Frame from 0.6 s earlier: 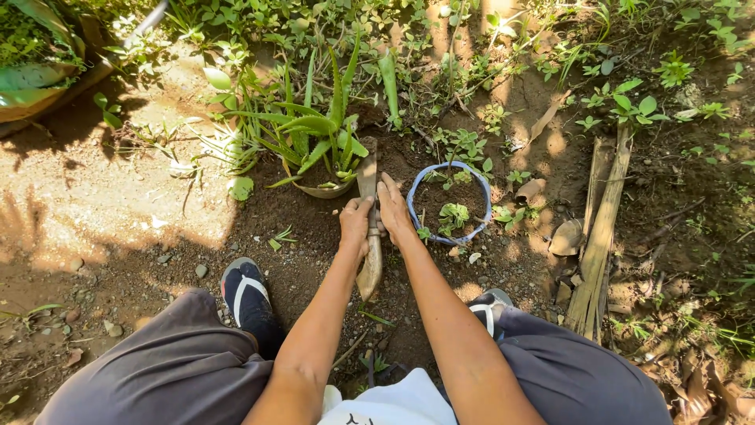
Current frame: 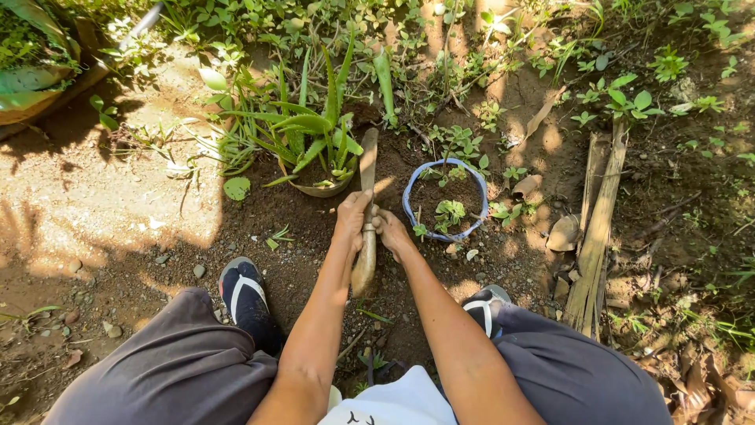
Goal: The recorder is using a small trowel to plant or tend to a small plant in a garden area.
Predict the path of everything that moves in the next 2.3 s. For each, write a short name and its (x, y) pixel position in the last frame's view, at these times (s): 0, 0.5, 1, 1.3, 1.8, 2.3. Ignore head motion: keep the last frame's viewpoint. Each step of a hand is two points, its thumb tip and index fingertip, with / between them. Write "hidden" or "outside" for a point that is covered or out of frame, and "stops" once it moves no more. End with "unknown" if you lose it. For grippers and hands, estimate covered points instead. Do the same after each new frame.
machete-like trowel with wooden handle: (367, 213) (343, 249) (350, 239) (354, 231) (354, 228) (359, 218)
left hand: (368, 190)/(372, 196) (348, 240)/(346, 243) (355, 224)/(351, 224) (359, 216)/(355, 216) (358, 214)/(353, 212) (364, 216)/(361, 215)
right hand: (373, 218)/(373, 211) (384, 227)/(394, 212) (385, 229)/(394, 217) (389, 229)/(400, 218) (391, 232)/(401, 221) (386, 215)/(392, 209)

